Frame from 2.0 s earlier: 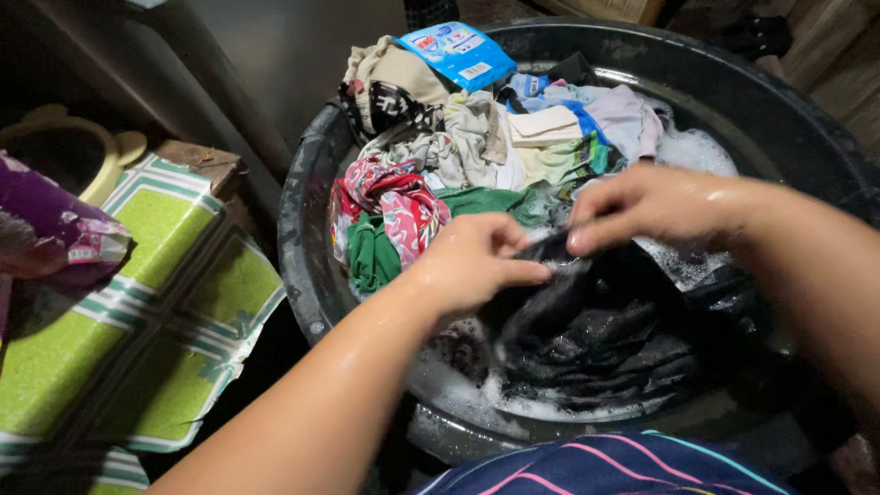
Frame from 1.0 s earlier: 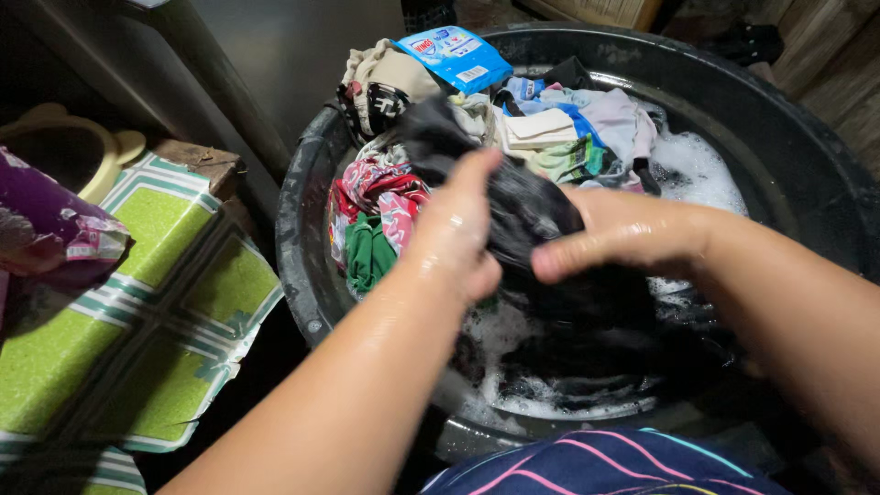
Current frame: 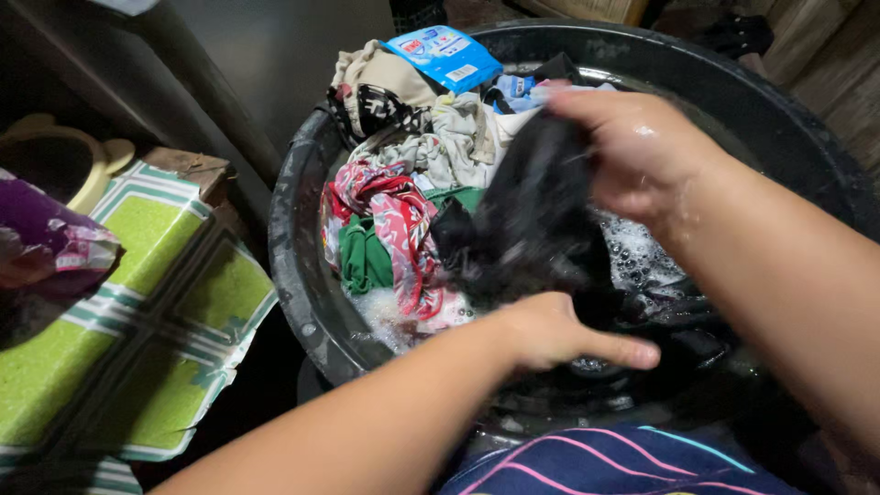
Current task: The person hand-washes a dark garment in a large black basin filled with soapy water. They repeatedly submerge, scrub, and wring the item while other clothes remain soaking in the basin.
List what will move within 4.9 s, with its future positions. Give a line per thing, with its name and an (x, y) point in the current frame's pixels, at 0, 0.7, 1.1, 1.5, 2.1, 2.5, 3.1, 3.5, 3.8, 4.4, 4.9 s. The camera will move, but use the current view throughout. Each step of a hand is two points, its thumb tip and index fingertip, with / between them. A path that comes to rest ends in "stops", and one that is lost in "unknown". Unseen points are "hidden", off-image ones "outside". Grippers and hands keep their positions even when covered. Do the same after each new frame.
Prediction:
black garment: (543, 220) (555, 253) (556, 281) (560, 273) (552, 316) (539, 231) (564, 317) (564, 346) (579, 353) (554, 319) (575, 291)
left hand: (610, 276)/(622, 276) (479, 189)/(530, 194) (540, 200)/(578, 211) (537, 213)/(573, 218) (481, 274)/(474, 259) (400, 167)/(431, 183) (507, 280)/(485, 280) (498, 308)/(485, 289) (496, 295)/(490, 294) (515, 216)/(553, 230) (553, 226)/(554, 236)
right hand: (558, 99)/(542, 104) (592, 171)/(548, 130) (553, 172)/(560, 175) (579, 194)/(598, 198) (548, 287)/(523, 225) (604, 186)/(564, 145) (557, 242)/(582, 225) (556, 322)/(568, 283) (554, 312)/(566, 284) (506, 211)/(514, 195) (549, 173)/(524, 177)

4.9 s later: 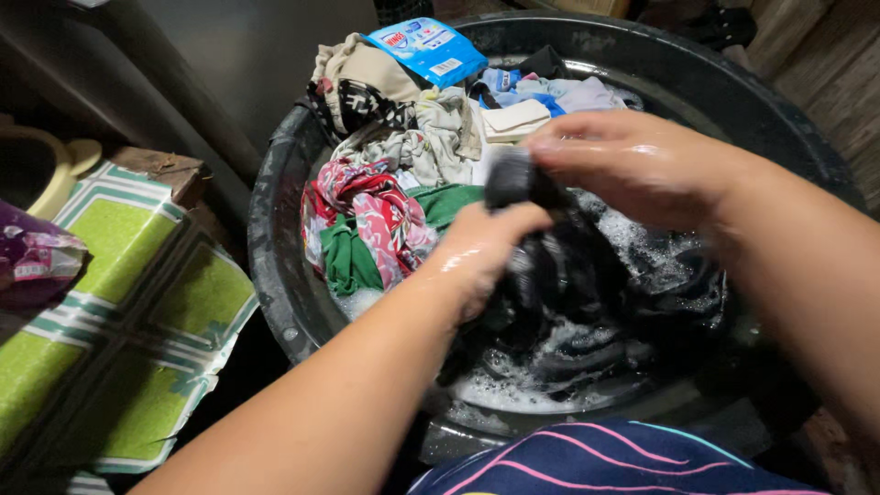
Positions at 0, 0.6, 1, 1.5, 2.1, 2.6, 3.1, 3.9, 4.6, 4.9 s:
black garment: (571, 282) (574, 256) (576, 301) (545, 306) (603, 268) (592, 256) (600, 303) (546, 287) (623, 264) (577, 227)
left hand: (548, 215)/(550, 226) (456, 196)/(483, 207) (545, 221)/(563, 231) (452, 345)/(433, 267) (533, 268)/(507, 240) (506, 152)/(548, 162) (582, 228)/(560, 253) (558, 191)/(603, 205) (636, 188)/(638, 193) (521, 138)/(559, 136)
right hand: (543, 161)/(519, 166) (627, 197)/(602, 181) (549, 181)/(562, 188) (665, 330)/(643, 303) (695, 155)/(675, 174) (623, 103)/(576, 106) (609, 149)/(610, 163) (525, 209)/(537, 225) (616, 127)/(615, 130) (648, 278)/(643, 259)

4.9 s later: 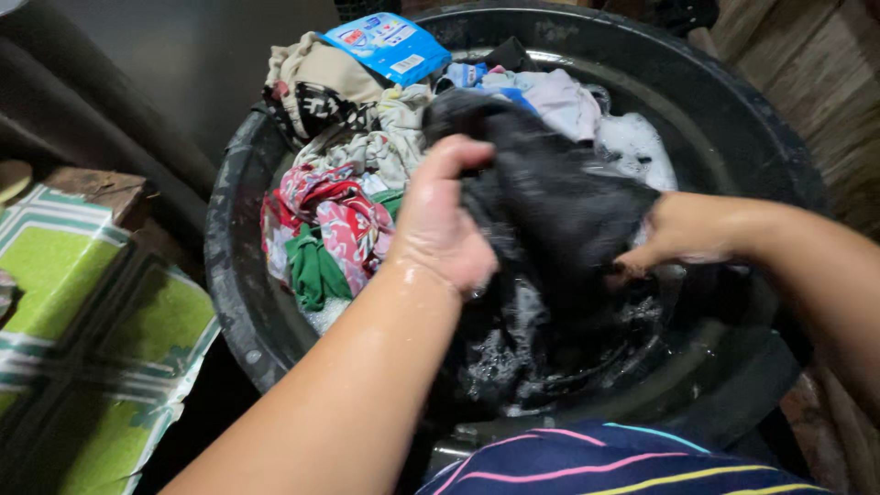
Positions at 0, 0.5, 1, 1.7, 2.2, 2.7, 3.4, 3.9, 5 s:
black garment: (550, 227) (554, 291) (548, 316) (481, 281) (583, 210) (583, 281) (585, 268) (503, 231) (496, 269)
left hand: (486, 139)/(524, 136) (543, 152)/(588, 137) (540, 185)/(577, 190) (630, 343)/(582, 290) (510, 141)/(562, 150) (573, 145)/(610, 161) (648, 207)/(642, 195) (385, 124)/(447, 127) (440, 179)/(426, 191)
right hand: (624, 273)/(618, 253) (519, 163)/(513, 152) (510, 205)/(532, 197) (669, 301)/(661, 293) (654, 130)/(629, 101) (558, 136)/(572, 124) (592, 133)/(573, 147) (618, 218)/(591, 195) (585, 171)/(586, 182)

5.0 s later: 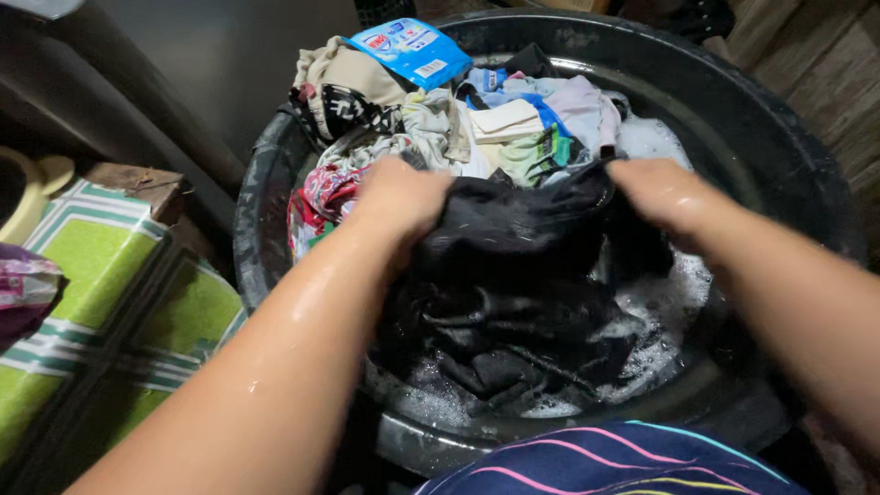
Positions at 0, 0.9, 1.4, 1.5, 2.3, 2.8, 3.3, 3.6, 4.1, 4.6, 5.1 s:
black garment: (509, 268) (517, 222) (574, 278) (573, 270) (483, 269) (565, 264) (534, 251) (540, 291) (553, 310) (518, 291) (629, 257)
left hand: (457, 177)/(442, 190) (413, 80)/(458, 77) (559, 184)/(594, 194) (544, 174)/(576, 180) (610, 339)/(600, 277) (541, 167)/(554, 181) (453, 128)/(494, 131) (500, 123)/(540, 132) (566, 168)/(595, 184) (488, 147)/(494, 166) (532, 351)/(497, 271)
right hand: (600, 173)/(600, 184) (585, 174)/(569, 125) (555, 157)/(568, 123) (538, 178)/(546, 137) (646, 298)/(648, 279) (620, 160)/(626, 187) (607, 252)/(586, 218) (504, 207)/(506, 144) (533, 184)/(537, 187) (577, 195)/(574, 156) (738, 184)/(705, 172)

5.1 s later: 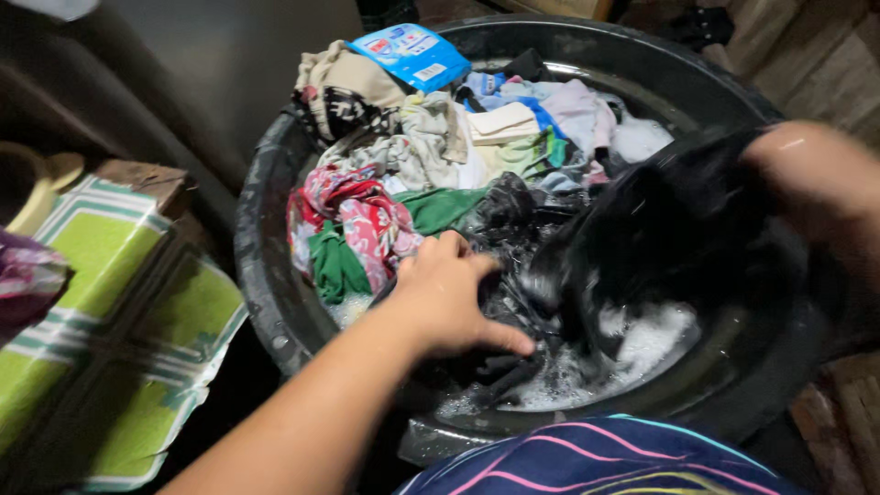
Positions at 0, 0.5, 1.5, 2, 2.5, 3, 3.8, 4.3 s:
black garment: (619, 254) (651, 226) (612, 281) (559, 281) (530, 293) (575, 293) (440, 297) (564, 310)
left hand: (522, 348)/(488, 270) (613, 277)/(588, 271) (580, 278)/(576, 232) (540, 162)/(531, 165) (538, 179)/(575, 185) (563, 277)/(516, 211) (560, 304)/(533, 264) (530, 254)/(518, 252)
right hand: (726, 180)/(694, 169) (769, 169)/(741, 155) (674, 179)/(695, 152) (626, 284)/(586, 204) (521, 252)/(508, 200) (604, 233)/(595, 177) (610, 310)/(598, 287) (619, 281)/(595, 248)

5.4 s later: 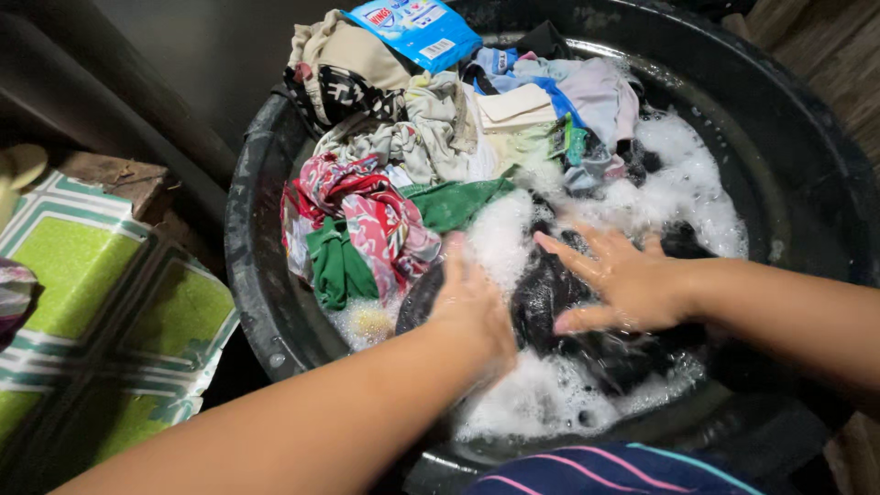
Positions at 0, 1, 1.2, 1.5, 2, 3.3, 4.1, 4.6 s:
black garment: (564, 309) (507, 255) (576, 231) (588, 339) (568, 309) (611, 286) (570, 308) (569, 311)
left hand: (501, 342)/(488, 302) (431, 129)/(451, 114) (398, 152)/(408, 158) (579, 218)/(606, 228) (498, 316)/(443, 283) (558, 273)/(531, 221) (549, 246)/(535, 256) (536, 207)/(554, 224)
right hand: (567, 331)/(548, 240) (598, 288)/(581, 222) (663, 175)/(603, 108) (528, 213)/(546, 201) (592, 232)/(600, 201) (595, 214)/(609, 180) (592, 251)/(591, 243) (524, 182)/(538, 184)

